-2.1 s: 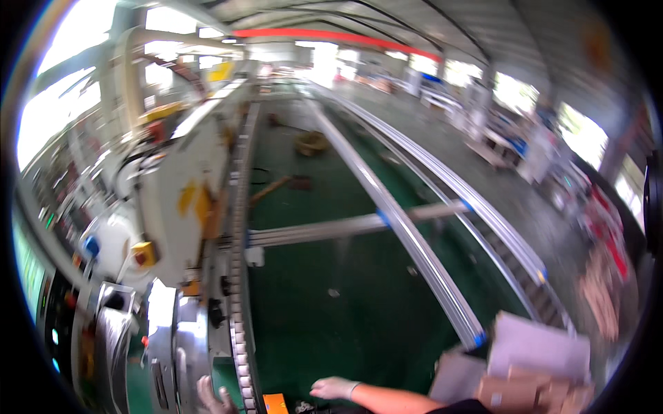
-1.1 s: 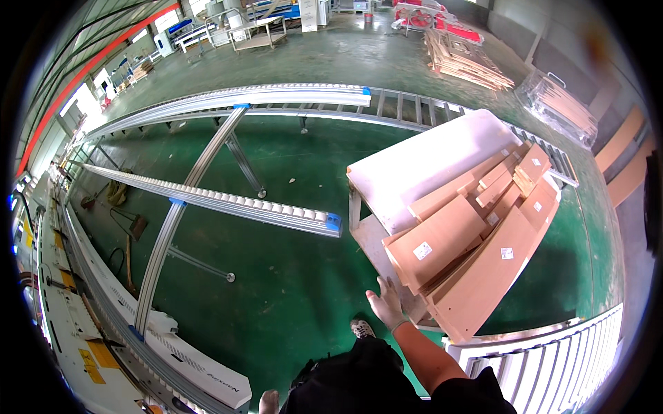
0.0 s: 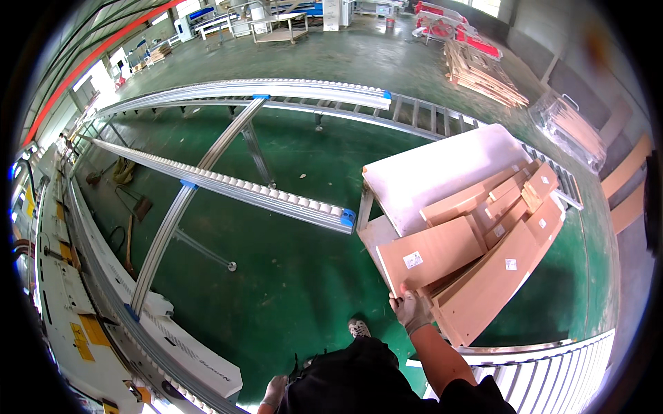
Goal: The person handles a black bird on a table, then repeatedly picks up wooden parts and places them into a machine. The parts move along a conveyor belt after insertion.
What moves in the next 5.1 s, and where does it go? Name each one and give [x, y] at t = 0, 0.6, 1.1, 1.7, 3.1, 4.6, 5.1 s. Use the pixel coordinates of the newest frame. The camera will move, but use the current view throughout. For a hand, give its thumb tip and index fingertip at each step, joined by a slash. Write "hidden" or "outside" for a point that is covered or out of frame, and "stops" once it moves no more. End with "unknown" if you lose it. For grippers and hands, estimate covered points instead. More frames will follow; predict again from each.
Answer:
short wooden panel with label: [430, 254] [255, 277] [212, 405] outside [171, 404] hidden hidden
left hand: [285, 383]/[285, 379] [276, 346]/[273, 328] outside outside outside [242, 407]/[248, 401] [275, 356]/[281, 352]
right hand: [405, 287]/[402, 284] [305, 340]/[296, 328] [220, 353]/[215, 367] [215, 413]/outside [172, 385]/[176, 384] [317, 310]/[324, 306] [413, 282]/[401, 285]

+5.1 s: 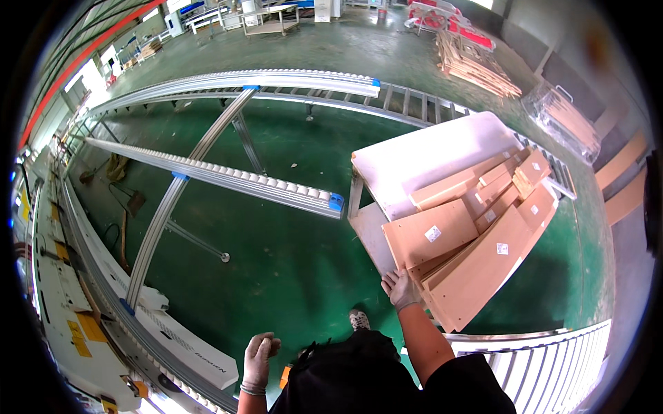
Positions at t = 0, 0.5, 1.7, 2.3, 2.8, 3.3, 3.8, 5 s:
short drilled wooden panel with label: [430, 234] [416, 246] [188, 412] outside outside outside [166, 388] [106, 337]
left hand: [268, 340]/[274, 337] [284, 351]/[285, 346] outside outside outside outside outside outside
right hand: [405, 266]/[393, 270] [385, 282]/[377, 289] [218, 366]/[219, 368] outside outside [201, 402]/[214, 401] [171, 381]/[179, 375] outside

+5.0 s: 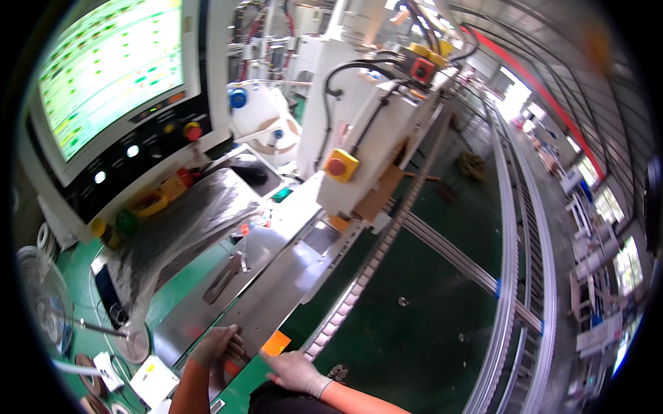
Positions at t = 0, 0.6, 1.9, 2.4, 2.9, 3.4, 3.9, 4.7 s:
short drilled wooden panel with label: hidden hidden outside outside [465, 377] [292, 345] [260, 313] [312, 264]
left hand: [233, 327]/[240, 344] [237, 304]/[241, 317] [341, 380]/[339, 377] [381, 405]/[377, 402] [393, 386]/[395, 375] [251, 370]/[255, 368] [240, 348]/[243, 356] [204, 330]/[177, 308]
right hand: [273, 372]/[270, 350] [420, 398]/[419, 396] outside outside [423, 392]/[421, 382] [325, 326]/[319, 324] [289, 333]/[286, 346] [325, 290]/[321, 297]

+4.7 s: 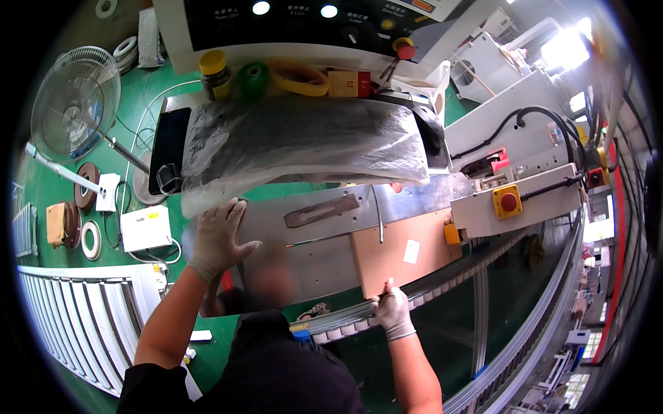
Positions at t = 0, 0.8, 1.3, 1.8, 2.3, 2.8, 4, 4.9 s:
short drilled wooden panel with label: [405, 253] [515, 243] [515, 243] [515, 243] hidden hidden hidden hidden
short drilled wooden panel with label: outside outside outside outside outside outside [405, 344] [346, 251]
left hand: [255, 246]/[240, 204] [250, 229]/[241, 203] [360, 349]/[368, 348] [326, 365]/[331, 365] [352, 399]/[355, 396] [342, 389]/[348, 383] [348, 325]/[349, 323] [251, 231]/[242, 196]
right hand: [391, 279]/[381, 281] [421, 276]/[410, 268] [367, 325]/[359, 313] outside outside outside [359, 361]/[351, 348] [332, 286]/[315, 287]

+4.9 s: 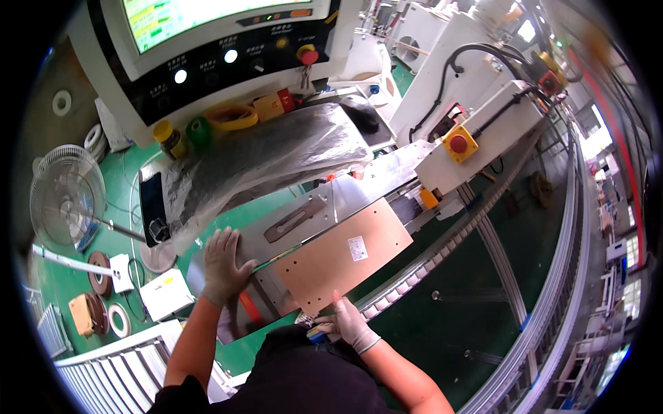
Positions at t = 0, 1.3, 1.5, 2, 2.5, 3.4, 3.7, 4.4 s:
short drilled wooden panel with label: [343, 257] [428, 207] [450, 191] [450, 191] hidden hidden hidden hidden
left hand: [252, 262]/[236, 234] [261, 256]/[243, 229] [256, 253]/[239, 229] [373, 337]/[387, 321] [388, 398]/[389, 390] outside outside outside
right hand: [336, 291]/[324, 296] [430, 236]/[420, 241] [406, 247]/[399, 241] [330, 325]/[334, 313] outside outside outside outside

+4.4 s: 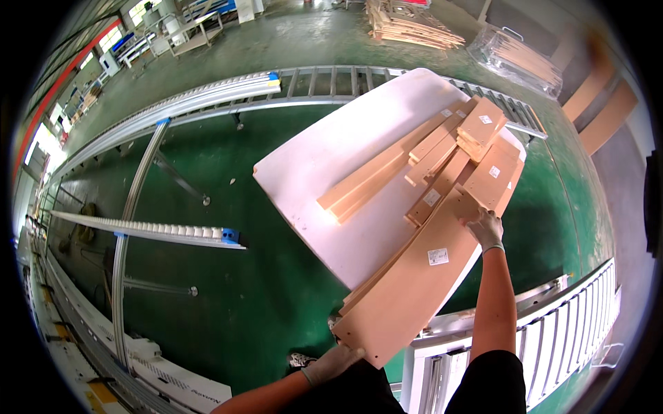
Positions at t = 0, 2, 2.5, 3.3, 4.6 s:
long wooden panel with label: [416, 277] outside outside [107, 386] [67, 356]
left hand: [360, 353]/[363, 348] outside outside [160, 395]/[163, 401] [210, 395]/[203, 391]
right hand: [464, 224]/[482, 211] [192, 355]/[205, 353] [169, 356]/[164, 345] [130, 333]/[133, 336] [469, 284]/[474, 280]

